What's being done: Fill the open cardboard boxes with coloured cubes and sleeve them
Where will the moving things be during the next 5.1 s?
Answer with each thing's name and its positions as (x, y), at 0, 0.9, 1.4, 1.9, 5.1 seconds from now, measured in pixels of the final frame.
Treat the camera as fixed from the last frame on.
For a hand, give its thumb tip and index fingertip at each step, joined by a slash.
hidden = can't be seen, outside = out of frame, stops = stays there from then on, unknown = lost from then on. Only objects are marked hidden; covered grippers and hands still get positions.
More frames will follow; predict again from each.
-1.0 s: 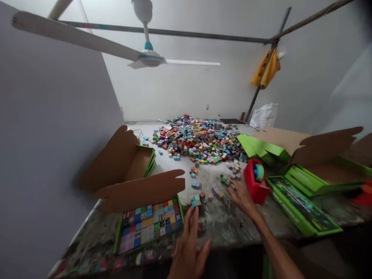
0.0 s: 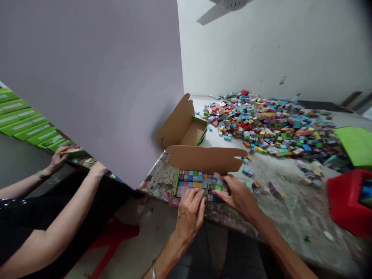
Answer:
green and grey cube cluster: (220, 183) (210, 178) hidden hidden hidden
left hand: (204, 202)/(209, 194) (216, 202)/(216, 188) (215, 200)/(216, 188) (207, 184)/(214, 180) unknown
right hand: (217, 189)/(220, 181) (217, 180)/(206, 174) (225, 180)/(224, 177) (273, 209)/(272, 201) (308, 215)/(311, 209)

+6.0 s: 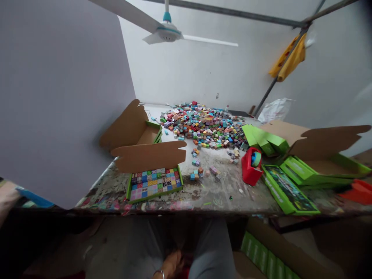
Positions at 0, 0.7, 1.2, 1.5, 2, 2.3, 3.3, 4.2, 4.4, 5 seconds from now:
purple cube strip: (214, 173) (214, 173) (214, 173) (214, 173) (214, 173) (214, 173) (214, 172) (207, 191) (206, 191) (151, 186)

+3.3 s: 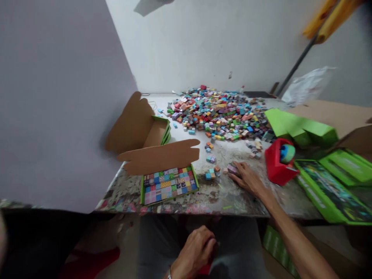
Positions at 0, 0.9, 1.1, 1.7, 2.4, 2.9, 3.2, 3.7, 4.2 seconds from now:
purple cube strip: (233, 169) (226, 192) (225, 192) (162, 191) (167, 183) hidden hidden hidden hidden
blue and tan cube cluster: (210, 174) (210, 174) (210, 174) (210, 174) (210, 174) (210, 178) (208, 176) (170, 186) (179, 185)
left hand: (213, 242)/(217, 242) (210, 241)/(214, 241) (209, 242)/(213, 244) (160, 223)/(169, 219) (159, 204)/(159, 195) (187, 215)/(189, 205) (187, 216)/(191, 208) (165, 204)/(168, 194) (169, 193)/(172, 186)
right hand: (232, 174)/(233, 163) (227, 200)/(225, 184) (231, 201)/(229, 189) (170, 193)/(167, 189) (179, 185)/(174, 177) (212, 182)/(206, 178) (211, 181)/(207, 176) (173, 188)/(168, 184) (180, 189)/(179, 185)

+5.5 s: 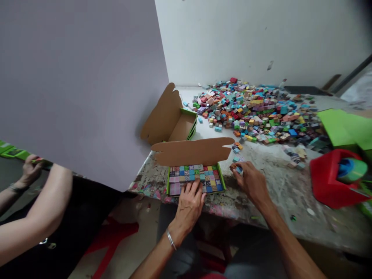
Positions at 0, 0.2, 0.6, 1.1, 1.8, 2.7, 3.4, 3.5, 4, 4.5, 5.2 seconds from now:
orange and blue cube cluster: (237, 168) (220, 171) (208, 170) hidden hidden hidden hidden hidden hidden hidden hidden
yellow and orange cube cluster: hidden hidden hidden (236, 146) (236, 146) (236, 146) (236, 146) (236, 146) (236, 146) (237, 146) (241, 165)
right hand: (234, 169)/(235, 166) (218, 171)/(217, 166) (209, 174)/(203, 165) (254, 175)/(252, 170) (222, 172)/(218, 167) (216, 171)/(209, 165) (212, 171)/(207, 166) (213, 172)/(208, 167) (224, 169)/(219, 163) (233, 149)/(234, 144) (235, 169)/(236, 161)

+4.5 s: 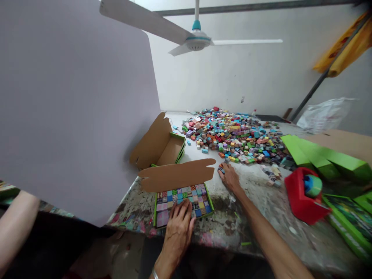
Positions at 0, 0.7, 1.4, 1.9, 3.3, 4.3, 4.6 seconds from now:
yellow and orange cube cluster: (223, 167) (227, 187) (228, 196) (230, 201) (216, 207) (203, 201) (201, 203)
dark blue and grey cube cluster: hidden (225, 190) (227, 201) (236, 202) (226, 211) hidden hidden
left hand: (192, 217)/(193, 204) (192, 218)/(193, 204) (193, 217)/(193, 204) (239, 230)/(232, 206) (209, 236)/(216, 218) (195, 215)/(196, 200) (195, 215)/(196, 200)
right hand: (220, 171)/(220, 166) (223, 191)/(223, 183) (230, 207)/(225, 189) (235, 207)/(230, 198) (218, 212)/(221, 203) (206, 200)/(203, 199) (207, 199)/(203, 199)

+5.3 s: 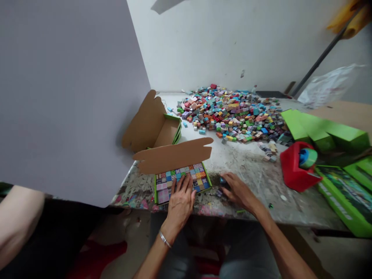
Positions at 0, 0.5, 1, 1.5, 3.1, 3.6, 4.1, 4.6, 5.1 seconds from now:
dark blue and grey cube cluster: (223, 182) (221, 186) (221, 190) (223, 191) hidden hidden hidden hidden hidden
white and grey cube cluster: hidden hidden hidden hidden hidden (242, 134) (233, 165) (224, 199) (224, 198)
right hand: (225, 187)/(219, 176) (221, 197)/(220, 181) (217, 194)/(218, 181) (218, 193)/(220, 183) (236, 147)/(237, 143) (235, 137)/(239, 131) (230, 165)/(230, 155) (225, 207)/(220, 188) (235, 201)/(231, 181)

